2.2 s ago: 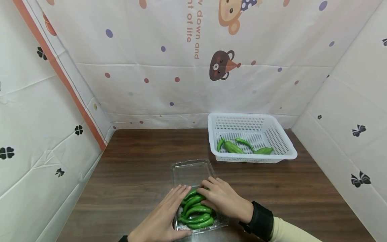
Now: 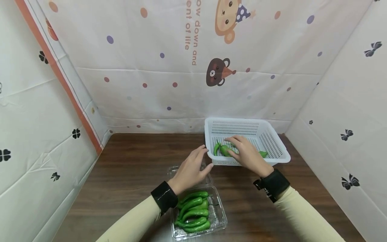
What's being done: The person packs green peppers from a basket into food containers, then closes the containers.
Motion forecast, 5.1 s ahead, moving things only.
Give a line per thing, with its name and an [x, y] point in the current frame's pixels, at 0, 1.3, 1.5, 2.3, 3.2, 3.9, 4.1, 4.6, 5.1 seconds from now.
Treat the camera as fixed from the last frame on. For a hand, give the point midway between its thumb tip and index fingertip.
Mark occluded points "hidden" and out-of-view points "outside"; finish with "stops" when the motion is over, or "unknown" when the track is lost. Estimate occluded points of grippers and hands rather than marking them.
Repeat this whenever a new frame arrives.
right hand: [227, 147] [240, 141] [241, 141] [241, 142] [241, 143] stops

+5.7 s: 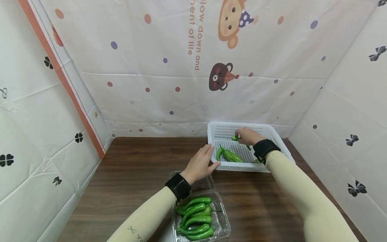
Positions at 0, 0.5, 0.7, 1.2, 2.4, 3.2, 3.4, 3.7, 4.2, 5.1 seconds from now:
slender curved green pepper: [238, 140] [238, 139] [235, 139] [232, 144] [226, 158] [220, 170] [219, 174] [216, 179] [214, 185] [209, 202]
left hand: [218, 156] [220, 156] [220, 158] [221, 163] [212, 181] [203, 195] [200, 198] [196, 204] [193, 212] [192, 219]
right hand: [239, 140] [237, 140] [235, 141] [231, 147] [225, 161] [220, 173] [218, 177] [216, 182] [214, 188] [209, 207]

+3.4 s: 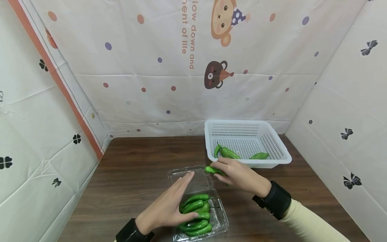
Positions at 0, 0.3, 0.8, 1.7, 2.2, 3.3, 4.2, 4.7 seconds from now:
slender curved green pepper: [215, 171] [213, 175] [211, 181] [205, 199] [200, 217] [197, 223] [197, 223] [198, 230]
left hand: [196, 195] [193, 201] [190, 209] [189, 216] unknown
right hand: [214, 174] [212, 179] [210, 185] [205, 204] [199, 224] [196, 229] [196, 229] [197, 226]

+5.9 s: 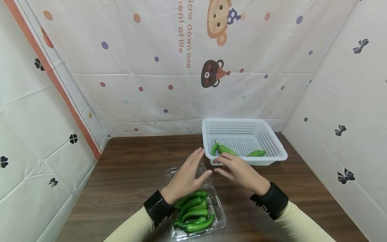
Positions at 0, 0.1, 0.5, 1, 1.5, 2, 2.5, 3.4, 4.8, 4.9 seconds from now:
left hand: [208, 162] [209, 160] [212, 155] stops
right hand: [215, 169] [217, 166] [222, 154] [224, 147] [224, 145] [225, 146] [226, 147] [223, 149] stops

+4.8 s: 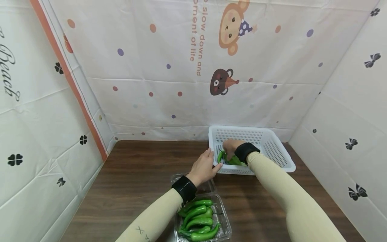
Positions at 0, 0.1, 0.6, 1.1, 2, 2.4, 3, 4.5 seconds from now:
large thick green pepper: [234, 160] [234, 160] [236, 159] [235, 158] [235, 152] [234, 147] [233, 146] [220, 166]
left hand: [219, 159] [219, 159] [219, 159] [219, 159] [219, 159] [217, 160] [213, 168] [202, 185]
right hand: [230, 158] [230, 158] [229, 155] [231, 153] [235, 149] [234, 145] [237, 146] [229, 174]

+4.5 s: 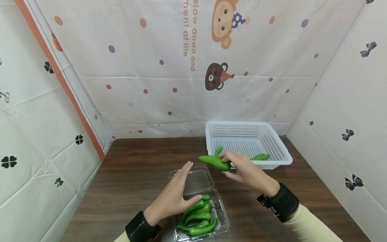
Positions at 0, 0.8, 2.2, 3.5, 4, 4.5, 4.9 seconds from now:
large thick green pepper: [215, 162] [209, 179] [204, 202] [201, 215] [199, 219] stops
left hand: [198, 181] [192, 194] [186, 219] stops
right hand: [225, 169] [221, 188] [218, 213] [212, 222] [210, 223] stops

